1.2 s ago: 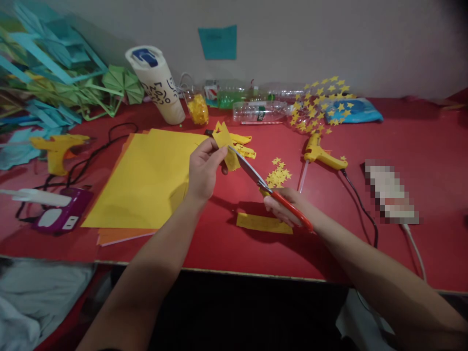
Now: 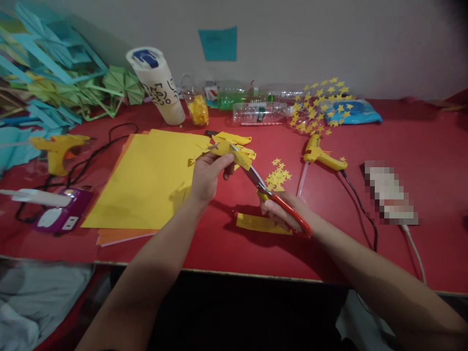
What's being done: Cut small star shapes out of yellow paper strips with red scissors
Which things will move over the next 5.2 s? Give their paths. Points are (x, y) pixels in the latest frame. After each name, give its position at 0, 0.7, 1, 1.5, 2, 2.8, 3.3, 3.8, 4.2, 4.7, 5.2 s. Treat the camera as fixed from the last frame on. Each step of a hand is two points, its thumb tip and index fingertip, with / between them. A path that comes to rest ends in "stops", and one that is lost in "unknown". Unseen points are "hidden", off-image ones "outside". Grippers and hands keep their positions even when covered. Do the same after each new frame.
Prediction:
yellow paper strip with cut edges: (228, 150) (228, 150) (228, 151) (228, 149) (226, 144) (228, 137) (229, 140) (230, 142) stops
left hand: (233, 155)/(233, 162) (234, 155)/(233, 162) (234, 155)/(232, 163) (231, 151)/(227, 159) (225, 147)/(218, 150) (228, 141)/(220, 146) (224, 145)/(220, 149) (227, 145)/(222, 151) (231, 148)/(225, 151) stops

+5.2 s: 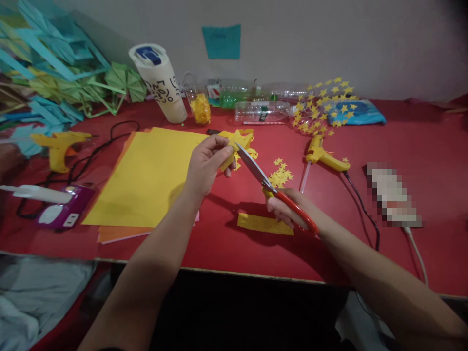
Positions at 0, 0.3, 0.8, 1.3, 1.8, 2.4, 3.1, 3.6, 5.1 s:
left hand: (234, 146)/(228, 151) (233, 147)/(228, 151) (234, 147)/(228, 151) (232, 148)/(228, 151) (232, 147)/(224, 149) (231, 147)/(223, 151) (234, 146)/(227, 154) (237, 151)/(229, 161) (228, 146)/(225, 153)

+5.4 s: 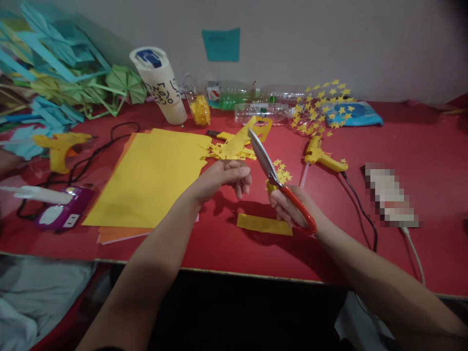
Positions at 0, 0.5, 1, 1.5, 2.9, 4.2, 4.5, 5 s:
red-handled scissors: (276, 181) (272, 188) stops
yellow paper strip with cut edges: (237, 143) (228, 145) (219, 144) (218, 144) stops
left hand: (256, 171)/(249, 184) (235, 142)/(239, 158) (230, 143)/(230, 155) (229, 146)/(230, 156) (227, 150)/(228, 160) stops
right hand: (262, 190)/(276, 205) (258, 198)/(274, 208) (256, 205)/(274, 212) (259, 203)/(272, 215) (260, 200)/(272, 216) (256, 204)/(274, 213) stops

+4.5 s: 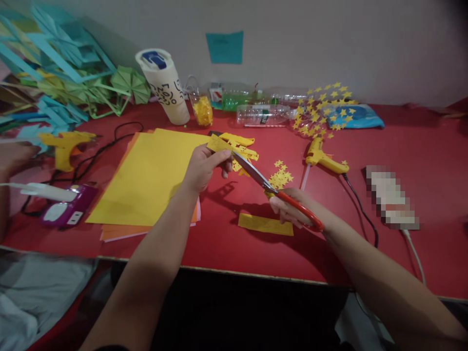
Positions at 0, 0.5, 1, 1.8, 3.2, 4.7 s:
yellow paper strip with cut edges: (219, 144) (218, 145) (218, 147) (224, 153) (221, 147) (229, 137)

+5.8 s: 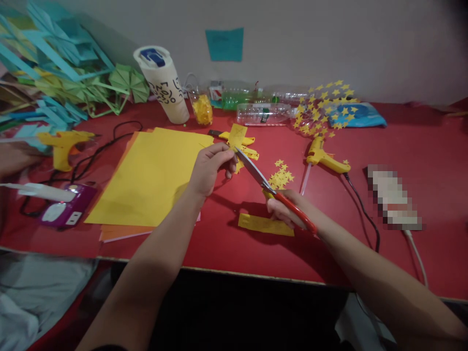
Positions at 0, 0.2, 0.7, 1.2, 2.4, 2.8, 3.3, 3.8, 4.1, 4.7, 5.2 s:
yellow paper strip with cut edges: (236, 137) (236, 137) (237, 137) (236, 137) (227, 140) (229, 142) (229, 141) (229, 142) (232, 139) (239, 139) (239, 143)

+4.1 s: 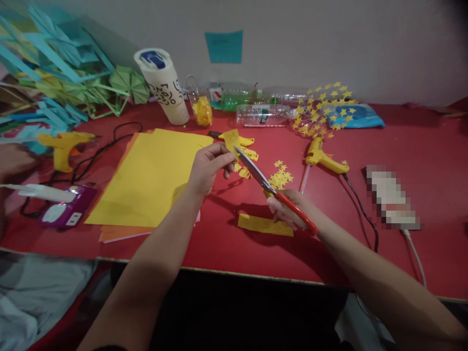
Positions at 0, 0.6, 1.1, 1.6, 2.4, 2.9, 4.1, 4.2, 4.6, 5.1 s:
yellow paper strip with cut edges: (231, 140) (239, 140) (239, 144) (239, 148) (239, 152) (239, 152) (241, 148) (241, 146) stops

